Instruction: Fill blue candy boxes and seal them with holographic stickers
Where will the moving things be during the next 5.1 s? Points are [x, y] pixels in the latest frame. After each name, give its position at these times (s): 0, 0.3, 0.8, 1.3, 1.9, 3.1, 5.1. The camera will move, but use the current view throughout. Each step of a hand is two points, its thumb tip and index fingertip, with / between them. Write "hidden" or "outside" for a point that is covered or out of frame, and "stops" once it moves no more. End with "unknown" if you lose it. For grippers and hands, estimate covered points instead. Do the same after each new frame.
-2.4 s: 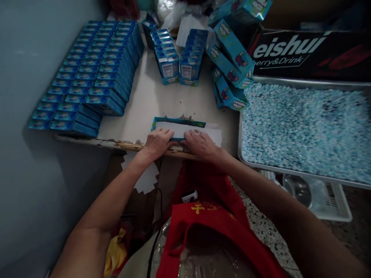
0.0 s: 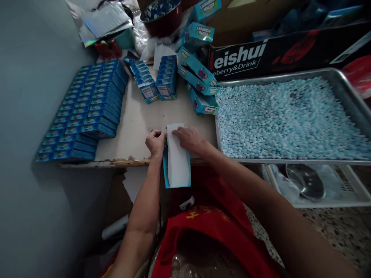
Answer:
blue display tray with white interior: [177, 156] [177, 156] [178, 159] [178, 158] [177, 162] [161, 168] hidden
left hand: [165, 133]/[164, 133] [171, 132]/[169, 134] [168, 135]/[167, 137] [167, 131]/[160, 128] [168, 140]/[169, 135] [167, 138]/[166, 136] [140, 141]/[139, 141]
right hand: [181, 136]/[174, 135] [180, 136]/[174, 133] [185, 139]/[181, 134] [183, 137]/[180, 134] [183, 135]/[180, 130] [169, 139]/[168, 139] unknown

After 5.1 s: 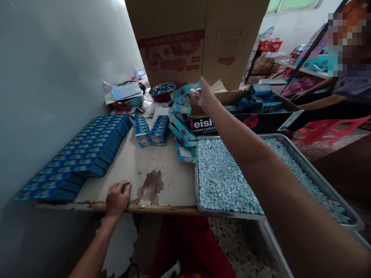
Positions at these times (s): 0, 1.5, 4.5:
left hand: [130, 184]/[130, 183] [133, 186]/[134, 184] [163, 110]/[160, 110]

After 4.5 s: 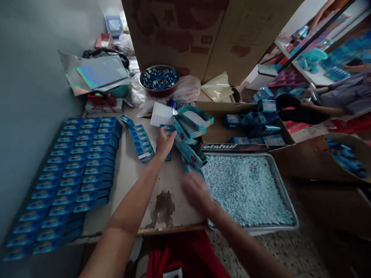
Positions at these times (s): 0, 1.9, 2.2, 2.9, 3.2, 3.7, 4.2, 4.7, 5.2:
blue display tray with white interior: [194, 119] [113, 233] [118, 237] [123, 210] [124, 200] stops
blue display tray with white interior: hidden [182, 208] [178, 198] [181, 199] [181, 199] [181, 199] [180, 203] [180, 208] [173, 208]
bunch of blue candy boxes: [98, 202] [98, 202] [98, 202] [98, 202] [100, 206] [92, 208] [177, 197] [181, 194] [186, 192]
left hand: [176, 134]/[170, 129] [102, 242]/[109, 230] [112, 248]/[118, 239] unknown
right hand: [185, 187]/[178, 181] [177, 238]/[175, 234] [175, 226]/[174, 215] [93, 219]/[98, 193] [97, 219]/[93, 200] [93, 219]/[87, 194] [173, 213]/[176, 186] [182, 204]/[177, 185] [157, 198]/[156, 175]

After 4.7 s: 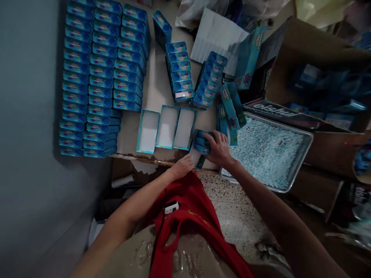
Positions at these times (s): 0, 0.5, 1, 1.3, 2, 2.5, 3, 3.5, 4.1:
bunch of blue candy boxes: [128, 97] [128, 97] [125, 102] [123, 104] [199, 164] [197, 158] [198, 160] stops
left hand: [192, 167]/[191, 169] [188, 170]/[188, 169] [162, 173]/[166, 171] [159, 172]/[162, 172] [192, 177]/[193, 162] [194, 165]/[195, 152] [196, 168]/[195, 153] [193, 170]/[191, 165] [148, 159]/[147, 159]
right hand: [204, 151]/[204, 134] [183, 140]/[186, 118] [117, 118]/[111, 95] [121, 115]/[113, 88] [192, 173]/[191, 163] [190, 168]/[196, 154] [193, 172]/[202, 159] [196, 173]/[204, 159] [150, 122]/[154, 100]

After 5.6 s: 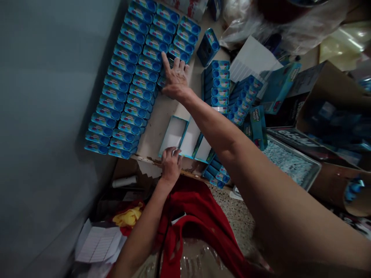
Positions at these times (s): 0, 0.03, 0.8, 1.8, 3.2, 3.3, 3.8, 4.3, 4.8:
blue display tray with white interior: [205, 148] [205, 148] [206, 143] [210, 142] [210, 142] [210, 142] [212, 145] stops
bunch of blue candy boxes: [169, 76] [170, 76] [212, 137] [218, 132] stops
bunch of blue candy boxes: [183, 45] [183, 45] [183, 45] [180, 49] [205, 165] [210, 159] [212, 157] [208, 151] [208, 157]
left hand: [183, 156]/[183, 152] [185, 156]/[185, 151] [194, 157]/[200, 157] [196, 164]/[199, 157] [184, 167]/[184, 163] [190, 167]/[188, 158] [207, 162]/[207, 148] [209, 155]/[205, 143] [116, 149]/[115, 140]
right hand: [158, 83]/[163, 55] [159, 83]/[164, 55] [210, 146]/[217, 127] [170, 62]/[184, 30] [202, 174]/[201, 158] [204, 170]/[203, 157] [208, 162]/[205, 148] [206, 158]/[207, 143] [151, 168]/[150, 149]

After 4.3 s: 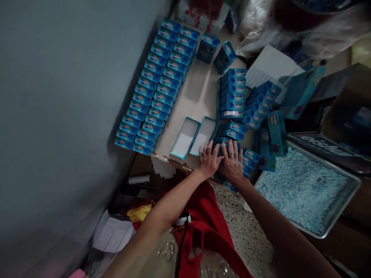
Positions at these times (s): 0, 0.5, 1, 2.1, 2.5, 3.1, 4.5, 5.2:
blue display tray with white interior: [203, 136] [203, 136] [203, 136] [202, 141] [198, 143] [198, 143] [205, 142] [200, 145]
bunch of blue candy boxes: [146, 142] [146, 142] [149, 138] [209, 129] [212, 129] [212, 129] [212, 129] hidden
bunch of blue candy boxes: [155, 121] [155, 121] [155, 121] [155, 121] [155, 121] [155, 122] [205, 151] [202, 150]
left hand: [223, 158]/[219, 146] [140, 144]/[140, 137] [140, 146]/[140, 138] [194, 146]/[194, 142] [156, 121]/[157, 115] [147, 135]/[146, 130] [199, 160]/[195, 152] [202, 154]/[194, 152]
right hand: [220, 160]/[222, 146] [168, 164]/[168, 147] [142, 147]/[139, 132] [205, 136]/[210, 118] [159, 138]/[165, 118] [150, 129]/[153, 110] [199, 160]/[201, 147] [182, 124]/[185, 111]

